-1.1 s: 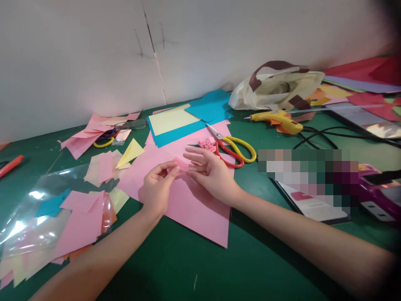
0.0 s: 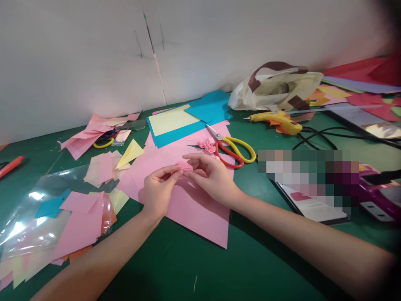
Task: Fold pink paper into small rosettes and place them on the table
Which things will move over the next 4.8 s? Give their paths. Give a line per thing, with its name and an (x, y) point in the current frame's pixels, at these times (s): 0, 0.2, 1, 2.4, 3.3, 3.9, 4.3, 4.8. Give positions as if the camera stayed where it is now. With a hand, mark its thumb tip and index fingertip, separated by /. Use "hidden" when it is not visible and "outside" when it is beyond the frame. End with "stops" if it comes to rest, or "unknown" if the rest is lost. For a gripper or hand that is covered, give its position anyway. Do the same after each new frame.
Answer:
left hand: (183, 170)/(180, 167) (185, 171)/(181, 168) (182, 169)/(180, 163) (182, 168)/(173, 159) (181, 170)/(175, 162) (182, 171)/(175, 157) (183, 172)/(174, 162) (181, 169)/(173, 157)
right hand: (186, 174)/(183, 160) (186, 173)/(183, 157) (186, 169)/(190, 165) (184, 172)/(183, 166) (188, 170)/(185, 167) (187, 173)/(184, 172) (189, 170)/(188, 160) (185, 170)/(184, 170)

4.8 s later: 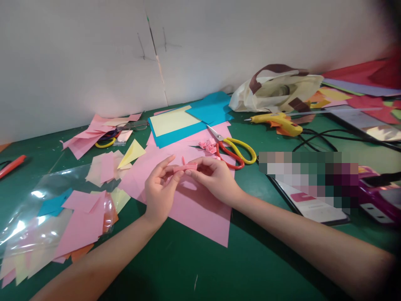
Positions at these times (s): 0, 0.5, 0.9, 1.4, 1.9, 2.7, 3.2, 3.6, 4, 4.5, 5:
small folded pink paper: (185, 166) (186, 170) (187, 169) (183, 166) (183, 170) (182, 173) (184, 168) (183, 168) (185, 171) (186, 174) (189, 175)
left hand: (183, 170)/(175, 158) (189, 173)/(178, 156) (189, 173)/(188, 175) (185, 171)/(183, 175) (187, 174)/(187, 182) (182, 168)/(185, 175) (185, 169)/(181, 164) (183, 170)/(179, 169) (185, 170)/(183, 170) (183, 172)/(184, 172) (189, 173)/(187, 171)
right hand: (186, 170)/(185, 170) (191, 169)/(188, 171) (193, 169)/(189, 171) (191, 167)/(193, 162) (191, 170)/(191, 168) (190, 176)/(188, 179) (192, 170)/(191, 160) (185, 171)/(184, 173) (187, 168)/(185, 172) (189, 171)/(187, 175) (192, 169)/(186, 166)

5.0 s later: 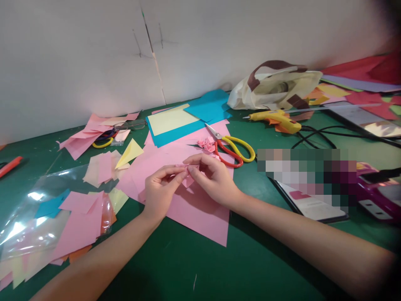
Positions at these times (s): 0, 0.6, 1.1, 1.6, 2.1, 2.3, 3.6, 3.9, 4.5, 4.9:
left hand: (187, 172)/(185, 170) (184, 172)/(179, 164) (187, 171)/(188, 168) (186, 169)/(185, 171) (187, 170)/(183, 174) (185, 170)/(181, 174) (183, 170)/(180, 169) (182, 169)/(180, 172) (188, 171)/(184, 165) (183, 167)/(183, 164)
right hand: (190, 169)/(184, 165) (185, 169)/(184, 172) (187, 168)/(194, 166) (188, 170)/(185, 169) (186, 171)/(182, 171) (187, 170)/(182, 167) (185, 170)/(182, 173) (185, 170)/(183, 171) (185, 169)/(185, 174) (191, 162)/(187, 169)

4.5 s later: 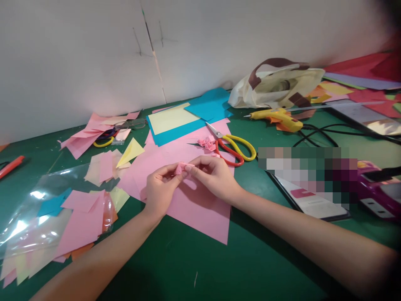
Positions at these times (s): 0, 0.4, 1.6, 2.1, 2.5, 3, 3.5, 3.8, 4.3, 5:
left hand: (189, 169)/(185, 164) (184, 166)/(184, 162) (188, 170)/(190, 166) (187, 171)/(189, 168) (187, 172)/(185, 166) (186, 173)/(184, 174) (185, 172)/(187, 168) (183, 172)/(182, 167) (179, 173)/(177, 169) (183, 169)/(176, 164)
right hand: (186, 168)/(185, 172) (191, 160)/(188, 167) (192, 167)/(186, 170) (191, 169)/(185, 172) (183, 168)/(180, 165) (183, 169)/(181, 170) (187, 168)/(186, 161) (189, 167)/(183, 170) stops

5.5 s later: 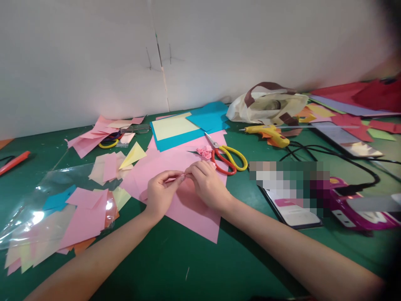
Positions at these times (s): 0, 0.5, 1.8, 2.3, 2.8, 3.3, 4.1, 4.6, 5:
left hand: (185, 176)/(184, 175) (183, 177)/(182, 178) (182, 174)/(183, 169) (180, 173)/(180, 168) (180, 173)/(181, 167) (183, 175)/(184, 171) (183, 175)/(182, 171) (183, 174)/(183, 174) (185, 175)/(185, 175)
right hand: (188, 173)/(184, 178) (188, 174)/(188, 177) (185, 176)/(182, 175) (184, 179)/(179, 175) (192, 167)/(185, 162) (186, 173)/(185, 177) stops

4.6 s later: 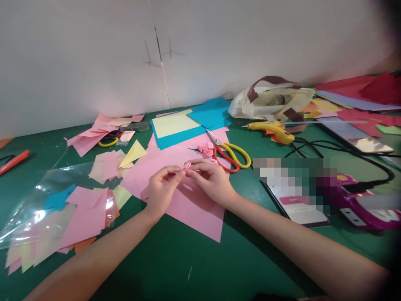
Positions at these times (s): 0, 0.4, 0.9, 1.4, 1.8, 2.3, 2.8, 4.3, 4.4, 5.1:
small folded pink paper: (187, 167) (188, 167) (185, 169) (185, 173) (189, 175) (187, 171) (185, 169) (187, 172) (183, 172) (183, 169)
right hand: (187, 172)/(185, 175) (187, 170)/(186, 174) (189, 170)/(186, 176) (190, 171)/(191, 180) (191, 170)/(192, 178) (189, 170)/(190, 177) (187, 173)/(188, 170) (189, 175)/(186, 171) (188, 176)/(181, 172) (187, 174)/(189, 163)

